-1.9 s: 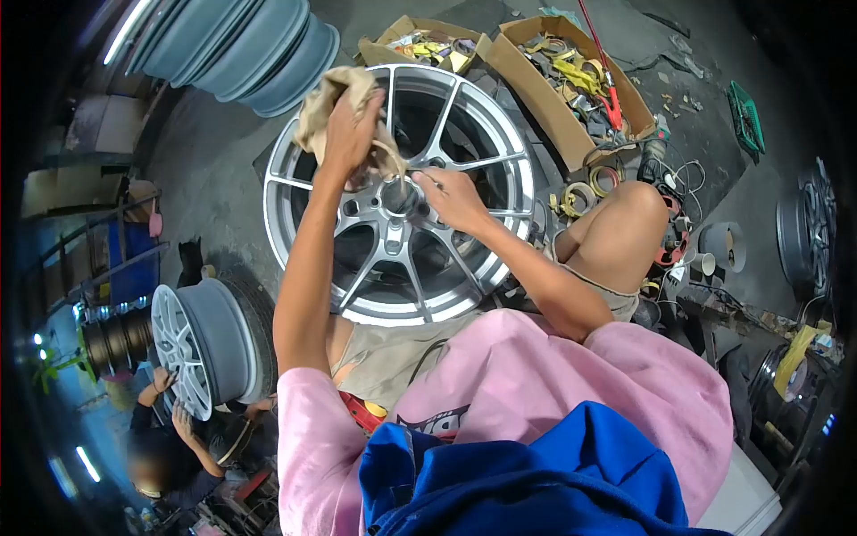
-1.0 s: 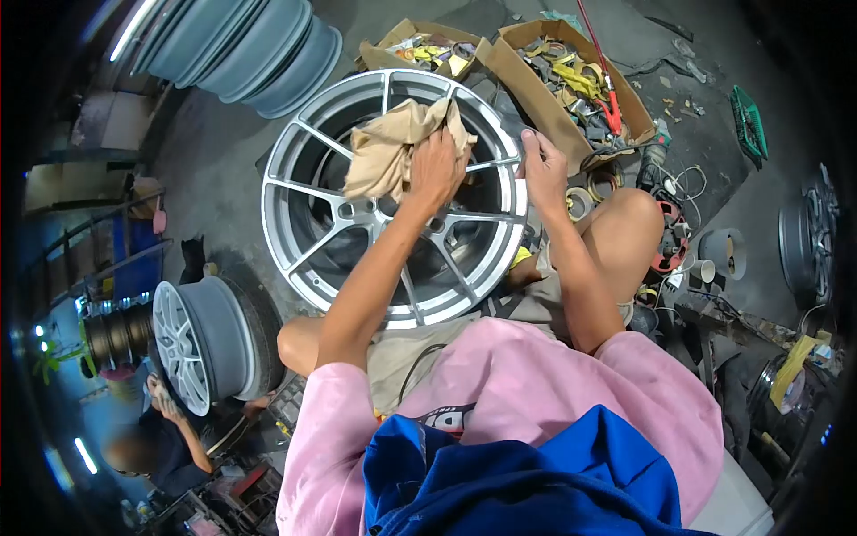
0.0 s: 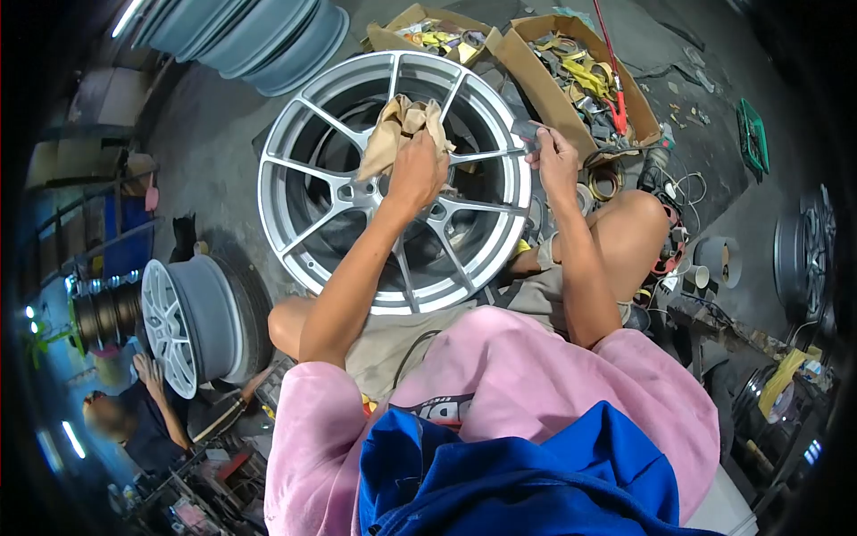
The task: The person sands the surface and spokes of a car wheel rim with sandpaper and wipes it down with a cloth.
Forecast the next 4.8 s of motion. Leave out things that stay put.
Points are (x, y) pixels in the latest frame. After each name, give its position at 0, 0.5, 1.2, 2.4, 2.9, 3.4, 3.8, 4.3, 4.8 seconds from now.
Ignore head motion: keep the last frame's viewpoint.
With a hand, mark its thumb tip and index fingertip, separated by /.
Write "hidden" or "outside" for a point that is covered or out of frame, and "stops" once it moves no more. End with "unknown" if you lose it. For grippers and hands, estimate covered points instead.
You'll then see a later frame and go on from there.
beige cloth: (402, 130) (393, 211) (339, 205) (339, 205) (365, 183) (379, 213) (396, 239) (248, 171) (241, 158)
small gray sandpaper piece: (526, 133) (554, 164) hidden hidden (395, 86) (398, 68) (399, 84) (402, 65) (389, 97)
left hand: (444, 153)/(429, 145) (427, 247)/(412, 237) (347, 173)/(326, 166) (369, 222)/(361, 221) (411, 209)/(400, 176) (415, 213)/(416, 199) (413, 226)/(411, 210) (245, 159)/(236, 160) (259, 148)/(254, 155)
right hand: (541, 128)/(530, 123) (556, 157)/(554, 154) (527, 209)/(523, 219) (495, 93)/(512, 90) (403, 91)/(392, 83) (398, 74)/(398, 67) (398, 94)/(403, 87) (406, 65)/(407, 61) (394, 95)/(396, 93)

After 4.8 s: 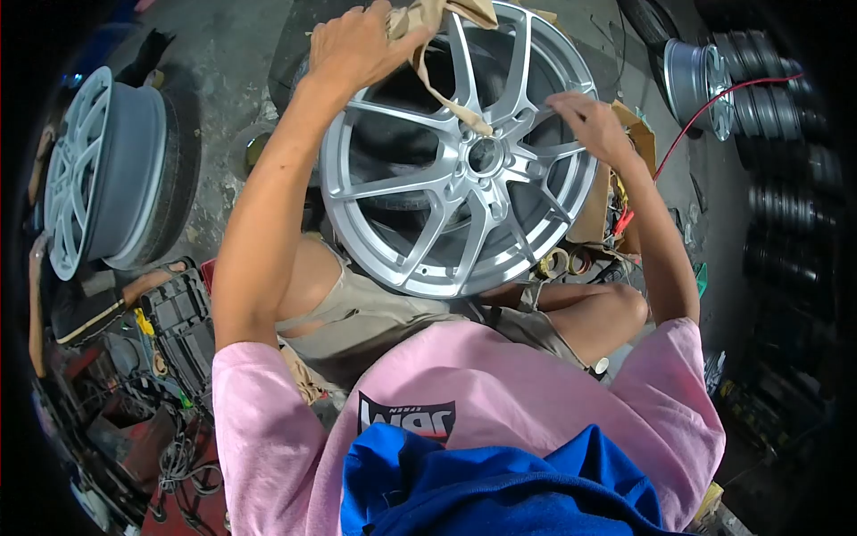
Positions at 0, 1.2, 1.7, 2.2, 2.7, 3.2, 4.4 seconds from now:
beige cloth: (431, 19) (462, 9) (463, 8) (447, 9) (444, 14) (529, 89) (571, 94)
small gray sandpaper piece: (550, 103) (538, 36) (540, 28) (517, 53) (499, 149) (543, 109) (578, 147)
left hand: (414, 21)/(384, 18) (428, 34)/(391, 19) (431, 32)/(389, 18) (426, 33)/(389, 15) (420, 26)/(400, 10) (488, 48)/(485, 28) (531, 91)/(548, 70)
right hand: (562, 110)/(555, 105) (546, 32)/(526, 40) (532, 42)/(536, 29) (522, 76)/(512, 53) (511, 165)/(504, 154) (549, 119)/(542, 111) (577, 157)/(575, 150)

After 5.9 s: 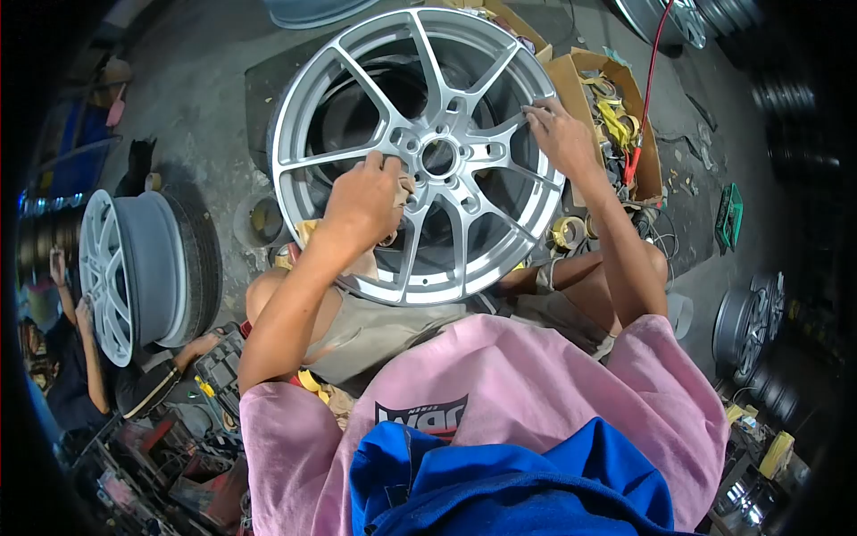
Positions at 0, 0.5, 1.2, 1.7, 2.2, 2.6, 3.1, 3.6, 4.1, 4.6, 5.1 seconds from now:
beige cloth: (375, 214) (333, 229) (338, 227) (356, 231) (354, 231) (353, 232) (330, 84) (327, 92) stops
small gray sandpaper piece: (534, 107) (476, 131) (495, 85) (508, 71) (491, 84) (516, 50) (535, 100) (504, 87) (518, 73) (509, 81) (535, 50)
left hand: (394, 202)/(390, 183) (391, 211)/(391, 205) (401, 209)/(406, 196) (403, 200)/(404, 187) (401, 199)/(400, 190) (403, 200)/(399, 192) (317, 52)/(304, 42) (362, 40)/(316, 42) stops
right hand: (528, 118)/(524, 113) (479, 131)/(465, 131) (515, 65)/(492, 71) (497, 86)/(503, 67) (482, 108)/(488, 85) (509, 64)/(513, 50) (541, 98)/(534, 90) (493, 81)/(502, 83) (501, 72)/(510, 75) (494, 81)/(503, 83) (520, 52)/(531, 54)

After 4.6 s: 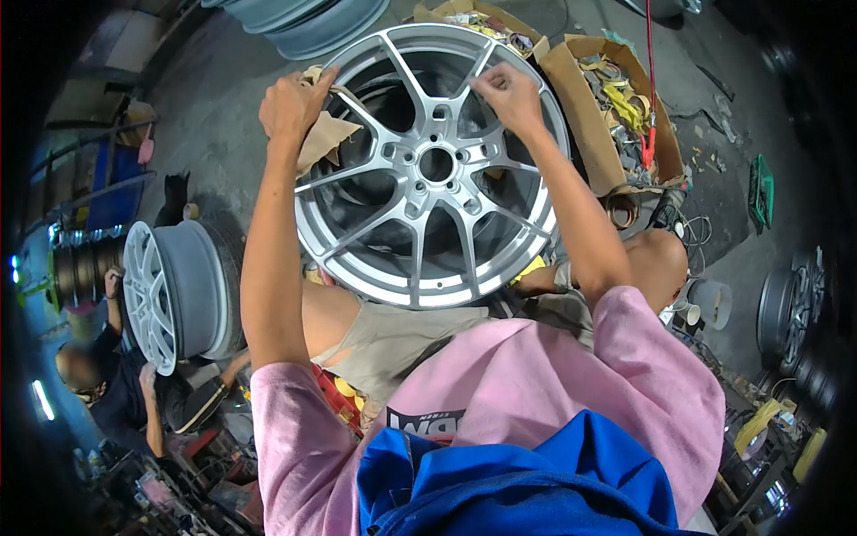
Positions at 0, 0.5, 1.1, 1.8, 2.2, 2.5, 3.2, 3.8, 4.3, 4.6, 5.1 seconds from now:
small gray sandpaper piece: (487, 80) (510, 44) stops
right hand: (472, 83)/(483, 83) (495, 49)/(509, 49) (495, 37)/(508, 43) (497, 41)/(508, 48) (496, 42)/(507, 48) (493, 47)/(504, 53) (496, 44)/(508, 50) (495, 38)/(508, 46) stops

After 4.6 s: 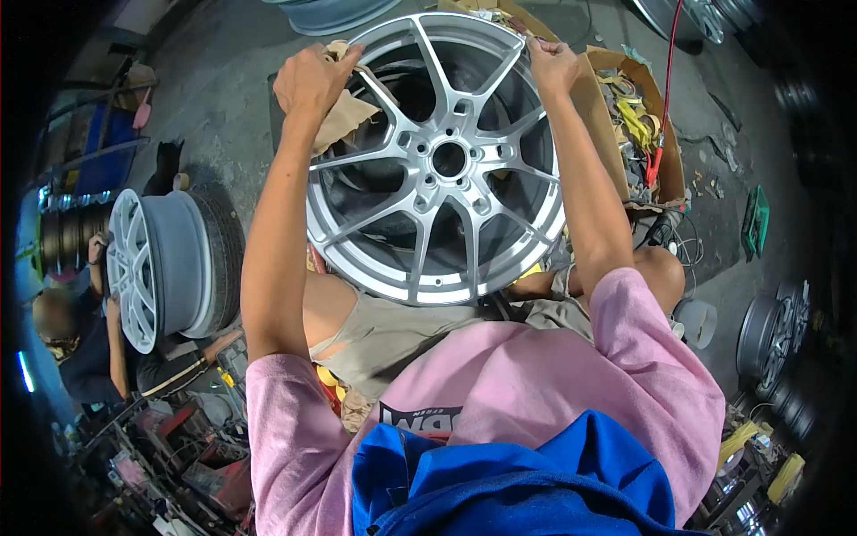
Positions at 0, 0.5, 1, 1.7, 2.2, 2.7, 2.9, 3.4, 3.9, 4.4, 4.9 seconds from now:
beige cloth: (340, 105) (340, 105) (340, 104) (382, 77) (472, 97) (447, 126) (421, 87) (327, 89) (332, 87) stops
small gray sandpaper piece: (538, 43) (539, 42) (535, 46) (578, 96) (582, 110) (534, 49) (528, 48) (536, 46) (534, 43) (527, 37) (538, 48)
left hand: (362, 49)/(327, 61) (363, 49)/(327, 60) (362, 52)/(325, 63) (404, 16)/(382, 20) (510, 73)/(527, 42) (485, 95)/(493, 78) (447, 56)/(448, 35) (344, 40)/(311, 62) (345, 39)/(313, 60) (347, 38)/(313, 61) (353, 41)/(318, 58)
right hand: (530, 40)/(538, 49) (530, 40)/(540, 49) (523, 47)/(532, 57) (582, 96)/(581, 94) (575, 109)/(576, 101) (521, 60)/(529, 46) (514, 61)/(519, 46) (521, 57)/(526, 44) (519, 55)/(523, 42) (512, 45)/(515, 34) (533, 57)/(531, 47)

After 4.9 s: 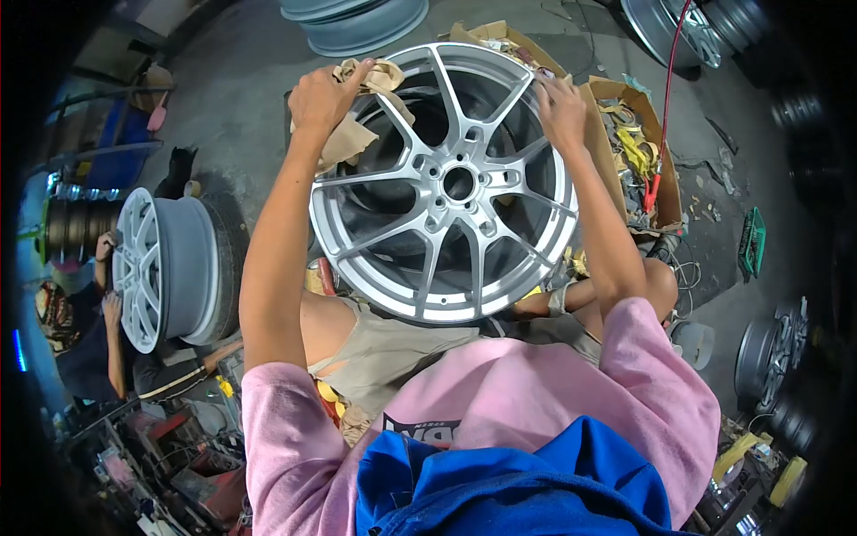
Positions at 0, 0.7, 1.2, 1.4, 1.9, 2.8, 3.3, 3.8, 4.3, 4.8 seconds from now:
beige cloth: (355, 107) (352, 109) (473, 101) (505, 167) (500, 207) (471, 216) stops
small gray sandpaper piece: (544, 79) (504, 159) (492, 168) (541, 199) (541, 233) (526, 236) (538, 217) (539, 203) hidden hidden
left hand: (376, 66)/(341, 79) (383, 77)/(339, 84) (497, 76)/(461, 64) (510, 170)/(512, 144) (493, 210)/(486, 189) outside (452, 290)/(440, 249) (463, 230)/(430, 210) (396, 134)/(389, 129) (419, 190)/(380, 181)
right hand: (539, 88)/(537, 79) (511, 165)/(507, 165) (495, 166)/(499, 173) (540, 195)/(539, 206) (550, 220)/(538, 225) (526, 229)/(524, 239) (541, 220)/(539, 214) (540, 200)/(536, 198) (600, 218)/(593, 232) (557, 255)/(549, 258)

